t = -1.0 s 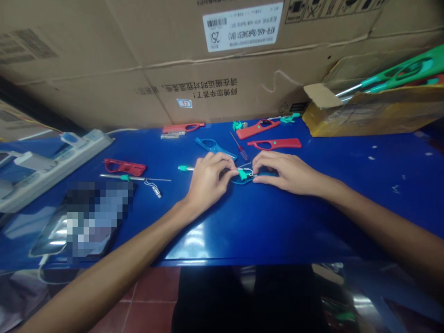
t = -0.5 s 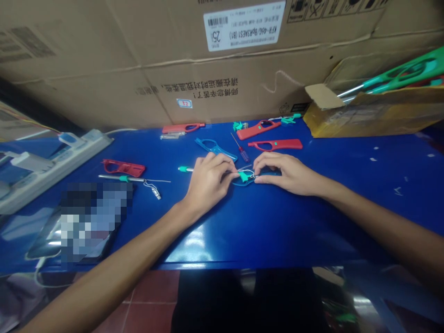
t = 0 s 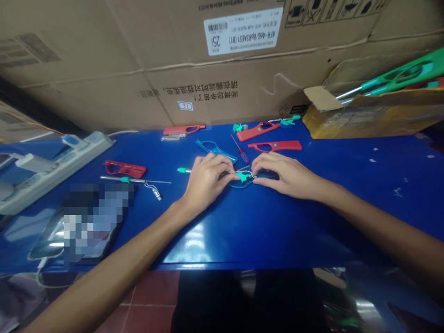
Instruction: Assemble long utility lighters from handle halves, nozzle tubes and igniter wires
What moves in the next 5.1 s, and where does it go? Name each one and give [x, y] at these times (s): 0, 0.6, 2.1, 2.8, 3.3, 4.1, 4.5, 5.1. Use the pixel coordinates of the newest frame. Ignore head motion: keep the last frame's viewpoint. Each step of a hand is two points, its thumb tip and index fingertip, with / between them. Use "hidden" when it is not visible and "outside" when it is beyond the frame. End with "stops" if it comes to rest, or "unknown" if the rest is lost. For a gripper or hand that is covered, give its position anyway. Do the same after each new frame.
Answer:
blue lighter handle half: [252, 180] [252, 181] [249, 181] [251, 182] [250, 181] [246, 178] stops
metal nozzle tube with green collar and wires: [189, 171] [189, 171] [186, 175] [187, 175] [188, 175] [185, 174] [185, 175] [184, 179]
right hand: [254, 182]/[255, 179] [252, 182]/[255, 178] [249, 182]/[252, 180] [252, 179]/[251, 180] [255, 182]/[250, 178] [256, 177]/[245, 176] [258, 175]/[238, 174] [260, 175]/[238, 174]

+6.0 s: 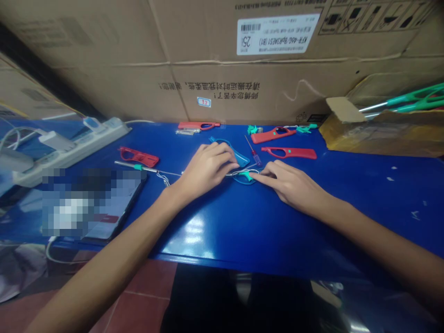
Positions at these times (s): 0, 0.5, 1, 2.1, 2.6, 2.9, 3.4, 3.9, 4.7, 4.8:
blue lighter handle half: [254, 179] [255, 178] [254, 178] [260, 179] [258, 179] [258, 180] [266, 186] stops
metal nozzle tube with green collar and wires: [230, 174] [189, 174] [191, 174] [237, 172] [237, 172] [237, 172] [240, 180] [191, 176] stops
green plastic trigger: [247, 175] [247, 173] [248, 173] [254, 175] [253, 176] [253, 176] [259, 184] [257, 181] stops
left hand: [239, 167]/[237, 167] [241, 171]/[239, 172] [241, 170]/[240, 172] [235, 174]/[237, 174] [233, 172]/[237, 175] [233, 172]/[237, 175] [237, 181]/[238, 181] [246, 187]/[249, 178] [245, 181]/[247, 181] [244, 180]/[247, 181]
right hand: [271, 179]/[250, 176] [271, 179]/[249, 175] [271, 179]/[249, 175] [274, 179]/[256, 178] [276, 179]/[254, 179] [274, 178]/[254, 179] [271, 176]/[261, 165] [261, 186]/[254, 178] [260, 186]/[258, 183] [260, 186]/[259, 184]

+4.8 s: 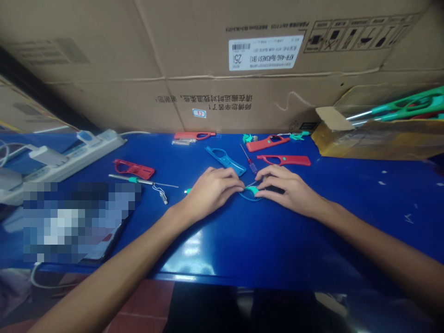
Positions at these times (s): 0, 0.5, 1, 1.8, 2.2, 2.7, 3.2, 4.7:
metal nozzle tube with green collar and wires: [189, 191] [240, 188] [245, 185] [242, 184] [246, 183] [248, 181] [193, 186] [192, 187]
green plastic trigger: [253, 191] [256, 191] [260, 188] [256, 187] [256, 186] [256, 184] stops
left hand: [242, 190]/[245, 190] [241, 195]/[241, 184] [241, 185]/[241, 185] [236, 184]/[236, 186] [239, 188]/[248, 181] [239, 186]/[247, 185] [239, 185]/[247, 182] [238, 184]/[247, 180]
right hand: [258, 196]/[256, 193] [264, 197]/[259, 193] [266, 196]/[262, 190] [265, 195]/[257, 184] [263, 193]/[259, 186] [262, 193]/[260, 186] [261, 193]/[261, 185] [263, 188]/[252, 177]

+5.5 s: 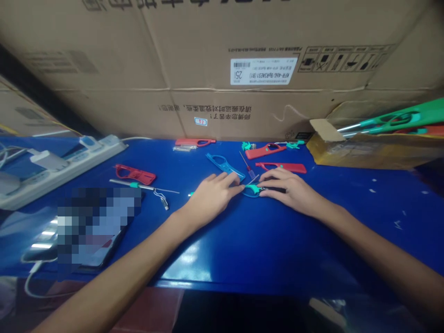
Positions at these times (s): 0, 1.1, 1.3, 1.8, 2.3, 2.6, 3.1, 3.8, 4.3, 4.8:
metal nozzle tube with green collar and wires: [192, 194] [240, 190] [241, 190] [189, 198] stops
clear lighter gas tank: [253, 145] [253, 145] [253, 145] [253, 145] [231, 142] [243, 169] [232, 160] [245, 182] [256, 191] [253, 186]
left hand: [236, 192]/[245, 188] [235, 194]/[237, 193] [235, 194]/[237, 192] [227, 172]/[227, 147] [237, 174]/[229, 148] [241, 181]/[239, 166] [235, 175]/[232, 161] [247, 187]/[244, 180] [251, 194]/[260, 181] [244, 189]/[257, 176]
right hand: [261, 194]/[254, 189] [261, 193]/[258, 185] [265, 153]/[263, 154] [249, 147]/[254, 141] [227, 133]/[231, 131] [272, 176]/[262, 171] [369, 186]/[368, 188] [303, 171]/[306, 172] [272, 180]/[270, 179] [268, 186]/[268, 185]

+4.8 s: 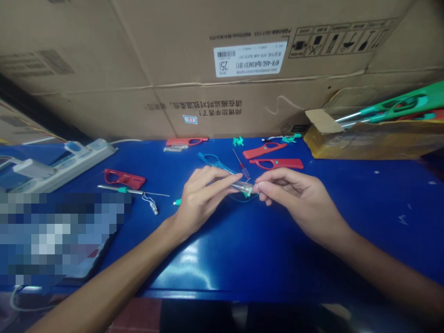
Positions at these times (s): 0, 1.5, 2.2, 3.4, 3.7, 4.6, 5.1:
blue lighter handle half: hidden hidden hidden [261, 191] [251, 195] [251, 200] [250, 200]
metal nozzle tube with green collar and wires: [179, 202] [179, 202] [179, 202] [187, 197] stops
clear lighter gas tank: [243, 188] [243, 196] [243, 193] [271, 180] [267, 187] [263, 193] [262, 193]
left hand: [235, 191]/[247, 176] [237, 197]/[242, 186] [234, 191]/[241, 182] [253, 188]/[245, 184] [243, 191]/[240, 190] [245, 193]/[243, 193] [245, 191]/[243, 193]
right hand: [258, 188]/[258, 186] [258, 200]/[257, 205] [254, 199]/[255, 201] [258, 185]/[261, 184] [253, 194]/[259, 187] [254, 197]/[257, 192] [254, 196]/[257, 192]

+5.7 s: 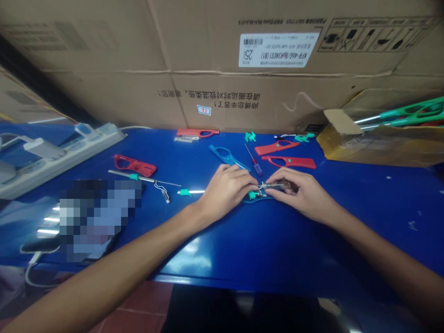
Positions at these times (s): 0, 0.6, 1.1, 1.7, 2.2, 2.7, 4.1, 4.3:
metal nozzle tube with green collar and wires: [196, 191] [196, 192] [196, 192] [197, 191] [196, 191] [238, 187] [189, 186] [189, 186]
left hand: [257, 187]/[256, 187] [259, 184]/[258, 186] [258, 186]/[258, 186] [258, 187]/[258, 186] [259, 187]/[260, 186] [250, 206]/[251, 187] [250, 202]/[249, 188] [250, 202]/[250, 187]

